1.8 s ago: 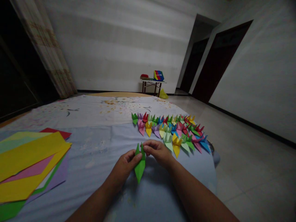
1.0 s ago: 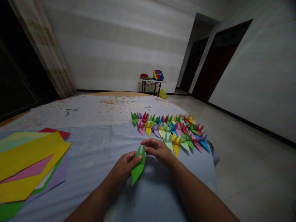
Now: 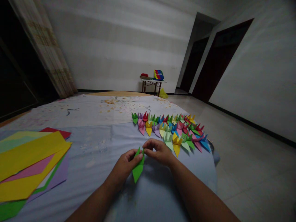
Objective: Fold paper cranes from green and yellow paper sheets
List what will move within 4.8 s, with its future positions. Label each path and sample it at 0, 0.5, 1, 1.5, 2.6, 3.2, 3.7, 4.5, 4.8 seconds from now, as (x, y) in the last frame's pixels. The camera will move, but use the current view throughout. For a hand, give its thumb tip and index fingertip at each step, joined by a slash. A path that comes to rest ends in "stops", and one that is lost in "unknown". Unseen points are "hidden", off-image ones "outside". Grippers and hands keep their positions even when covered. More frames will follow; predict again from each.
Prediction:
left hand: (145, 155)/(145, 155) (143, 151)/(143, 155) (141, 151)/(143, 151) (141, 151)/(142, 150) (139, 149)/(140, 149) (139, 150)/(140, 147) stops

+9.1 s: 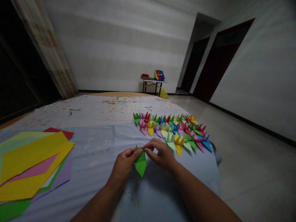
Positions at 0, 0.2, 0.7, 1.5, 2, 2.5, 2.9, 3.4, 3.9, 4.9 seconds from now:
green paper crane: (141, 162) (142, 162) (141, 163) (142, 165) (140, 168) (140, 169) (142, 167) (141, 167) (142, 168) (142, 165)
left hand: (143, 150)/(144, 148) (144, 150)/(144, 150) (144, 151)/(145, 149) (147, 153)/(147, 155) (146, 152)/(144, 159) (148, 153)/(145, 159) (147, 153)/(147, 157) (146, 153)/(146, 158) (148, 155)/(148, 159) (146, 152)/(147, 156)

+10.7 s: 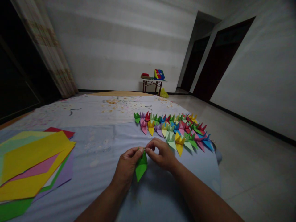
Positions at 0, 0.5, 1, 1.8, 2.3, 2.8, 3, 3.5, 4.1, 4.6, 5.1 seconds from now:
green paper crane: (142, 165) (142, 165) (143, 164) (144, 161) (147, 158) (147, 158) (147, 158) (147, 158) (147, 158) (146, 156) (146, 151)
right hand: (147, 150)/(147, 151) (145, 148)/(147, 151) (147, 145)/(147, 150) (150, 141)/(147, 146) (148, 142)/(148, 146) (150, 142)/(150, 148) (150, 142)/(149, 147) (149, 142)/(149, 147) (149, 142)/(149, 147) (146, 148)/(147, 148) (148, 143)/(149, 144)

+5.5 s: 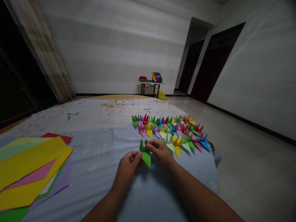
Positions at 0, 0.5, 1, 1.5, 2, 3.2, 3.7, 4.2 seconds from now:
left hand: (143, 152)/(141, 155) (145, 154)/(144, 163) (145, 154)/(145, 163) (147, 156)/(147, 163) (149, 157)/(149, 165) (151, 159)/(149, 168) (152, 159)/(151, 165) (152, 160)/(151, 167)
right hand: (146, 146)/(146, 145) (147, 143)/(146, 145) (146, 143)/(150, 156) (146, 146)/(148, 153) (147, 146)/(151, 151) stops

